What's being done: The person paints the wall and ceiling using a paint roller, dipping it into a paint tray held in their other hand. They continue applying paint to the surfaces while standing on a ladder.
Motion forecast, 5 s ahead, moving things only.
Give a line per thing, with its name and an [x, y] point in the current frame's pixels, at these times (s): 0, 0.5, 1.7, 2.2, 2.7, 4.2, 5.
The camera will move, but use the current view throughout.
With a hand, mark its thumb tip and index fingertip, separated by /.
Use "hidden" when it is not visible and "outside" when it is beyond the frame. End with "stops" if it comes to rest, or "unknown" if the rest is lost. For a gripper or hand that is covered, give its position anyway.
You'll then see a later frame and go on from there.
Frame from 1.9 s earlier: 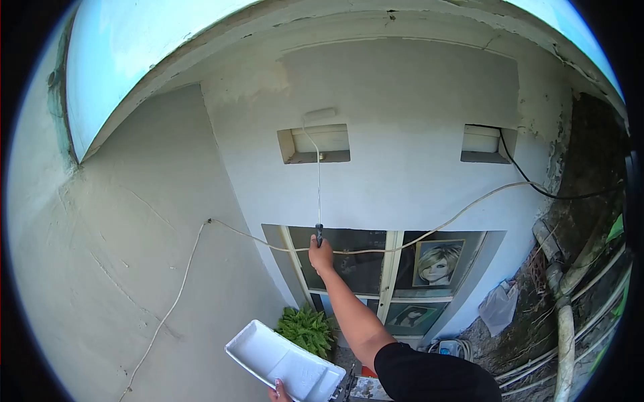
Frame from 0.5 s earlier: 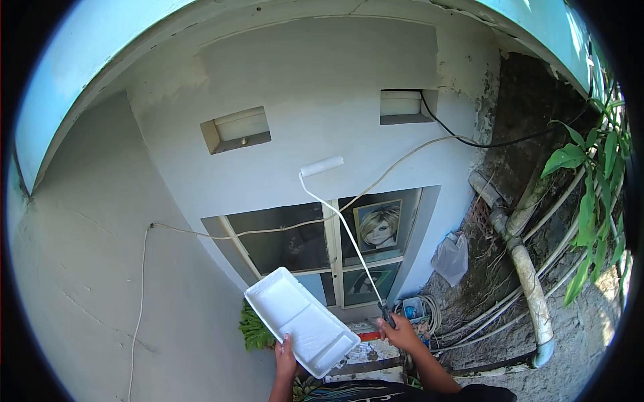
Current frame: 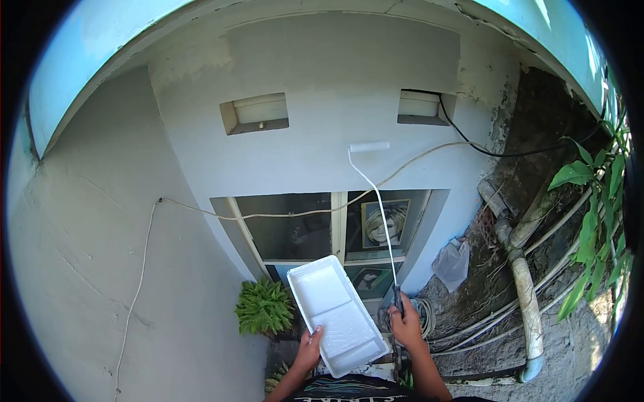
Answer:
long-handled paint roller: [385, 223] [292, 122] [290, 154] [325, 167] [343, 150] [404, 244] [425, 251]
white plastic paint tray: [336, 316] [283, 327] [275, 324] [276, 326] [289, 319] [366, 323] [385, 324]
left hand: [319, 328]/[324, 323] [272, 343]/[275, 338] [265, 340]/[270, 336] [268, 343]/[274, 341] [277, 335]/[278, 330] [339, 324]/[347, 324] [318, 322]/[316, 319]
right hand: [393, 308]/[398, 293] [295, 171]/[303, 148] [286, 207]/[295, 187] [329, 220]/[335, 201] [341, 218]/[347, 208] [384, 342]/[388, 335] [402, 342]/[405, 333]

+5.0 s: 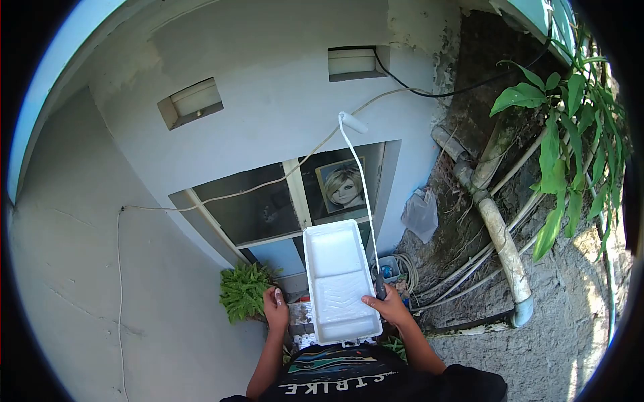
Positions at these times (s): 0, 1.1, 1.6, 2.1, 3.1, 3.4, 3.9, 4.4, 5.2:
long-handled paint roller: [367, 201] [377, 218] [369, 216] [375, 223] [401, 237] [403, 243] [396, 229] [389, 225] [394, 226]
white plastic paint tray: [341, 282] [355, 295] [351, 293] [343, 302] [346, 309] [345, 313] [342, 303] stops
left hand: [280, 291]/[279, 290] [291, 309]/[285, 310] stops
right hand: [362, 299]/[364, 290] [379, 306]/[381, 299] [376, 305]/[379, 299] [366, 317]/[372, 312] [359, 332]/[364, 327] [356, 337]/[362, 330] [358, 325]/[362, 319] stops

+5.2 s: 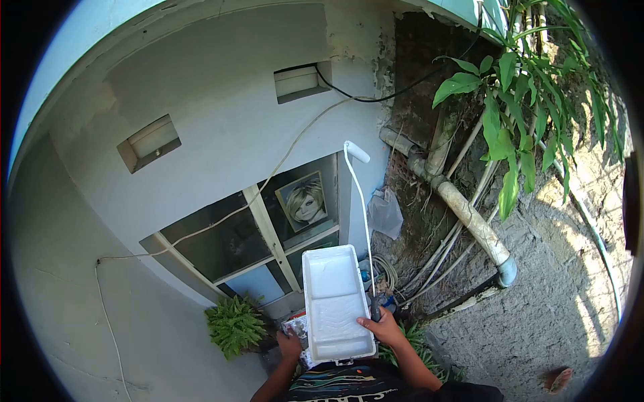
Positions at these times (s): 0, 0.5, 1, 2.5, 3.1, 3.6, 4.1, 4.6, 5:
long-handled paint roller: [365, 223] [372, 233] [388, 241] [361, 224] [360, 223] [358, 219] [346, 221] [353, 216] [336, 213]
white plastic paint tray: [337, 304] [339, 313] [347, 316] [332, 306] [334, 306] [335, 302] [335, 303] [345, 290] [333, 291]
right hand: [359, 320]/[360, 312] [359, 329]/[361, 320] [365, 336]/[367, 326] [353, 322]/[355, 313] [357, 321]/[358, 313] [360, 316]/[362, 310] [364, 309]/[363, 302] [371, 295]/[370, 288] [361, 295]/[358, 287]

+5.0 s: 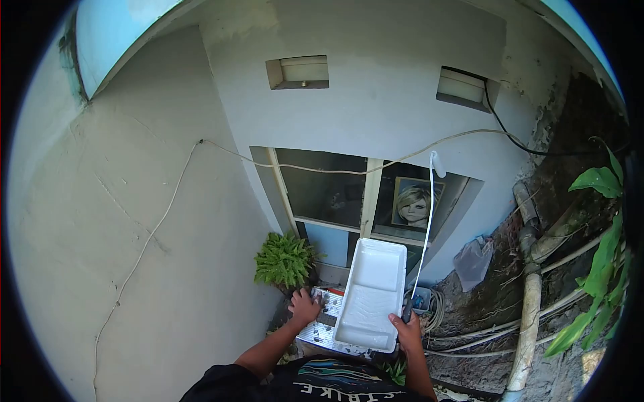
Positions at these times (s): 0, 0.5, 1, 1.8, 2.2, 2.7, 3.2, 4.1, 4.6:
long-handled paint roller: [428, 231] [387, 207] [364, 150] [327, 47] [326, 76] [325, 83] [335, 94] [317, 62] [318, 80]
white plastic paint tray: [371, 294] [335, 276] [299, 252] [271, 259] [277, 261] [275, 265] [282, 265] stops
left hand: [318, 296]/[305, 289] [314, 278]/[326, 277] [285, 264]/[288, 255] [255, 269]/[261, 265] [261, 270]/[264, 264] [258, 273]/[265, 267] [263, 273]/[272, 269] [263, 269]/[274, 266] [261, 267]/[276, 268]
right hand: [389, 316]/[393, 308] [351, 301]/[356, 295] [372, 216]/[365, 228] [324, 73]/[324, 86] [321, 103]/[319, 113] [320, 109]/[318, 120] [333, 119]/[330, 130] [313, 85]/[311, 97] [315, 104]/[311, 115]

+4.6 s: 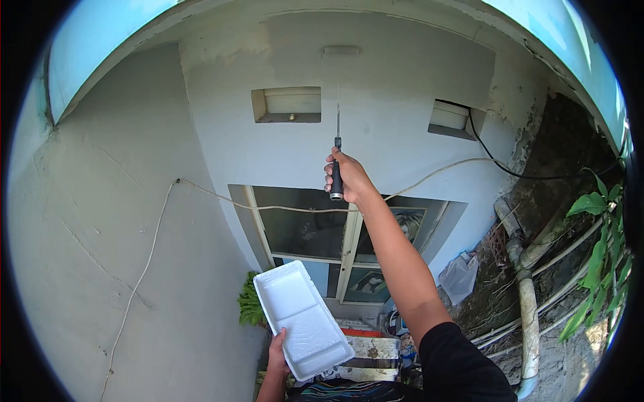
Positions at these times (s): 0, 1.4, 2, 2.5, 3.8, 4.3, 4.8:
long-handled paint roller: [338, 121] [289, 69] [287, 82] [266, 80] [269, 71] [306, 57] [361, 34]
white plastic paint tray: [302, 321] [284, 321] [283, 321] [280, 321] [278, 323] [278, 323] [289, 322]
left hand: [282, 329]/[294, 325] [266, 335]/[280, 330] [267, 334]/[280, 330] [264, 337]/[278, 332] [260, 336]/[276, 332] [260, 334]/[272, 329] [271, 333]/[283, 328]
right hand: [334, 148]/[330, 161] [282, 96]/[276, 102] [278, 108]/[274, 114] [258, 105]/[255, 113] [269, 93]/[266, 103] [319, 78]/[322, 89] [399, 53]/[402, 52]

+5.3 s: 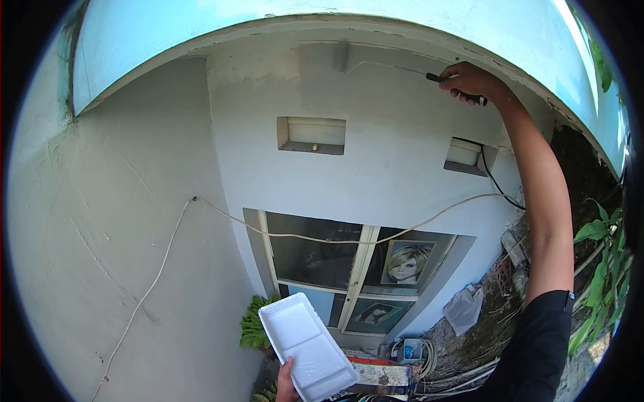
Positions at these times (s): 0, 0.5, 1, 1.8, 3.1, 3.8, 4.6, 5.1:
long-handled paint roller: [408, 69] [409, 63] [406, 61] [396, 57] [388, 54] [278, 258] [368, 265] [380, 227]
white plastic paint tray: [306, 348] [306, 347] [314, 344] [312, 343] [315, 345] [306, 350] [322, 338] [337, 349]
left hand: [289, 358]/[299, 352] [289, 357]/[298, 351] [297, 354]/[309, 351] [297, 355]/[310, 351] [299, 357]/[311, 354] [291, 356]/[301, 350] [313, 354]/[314, 348] [320, 357]/[320, 350]
right hand: [444, 86]/[444, 86] [448, 72]/[446, 72] [447, 69]/[446, 69] [436, 61]/[442, 65] [426, 51]/[433, 52] [345, 295]/[321, 279] [449, 382]/[426, 349] [431, 316]/[424, 301]

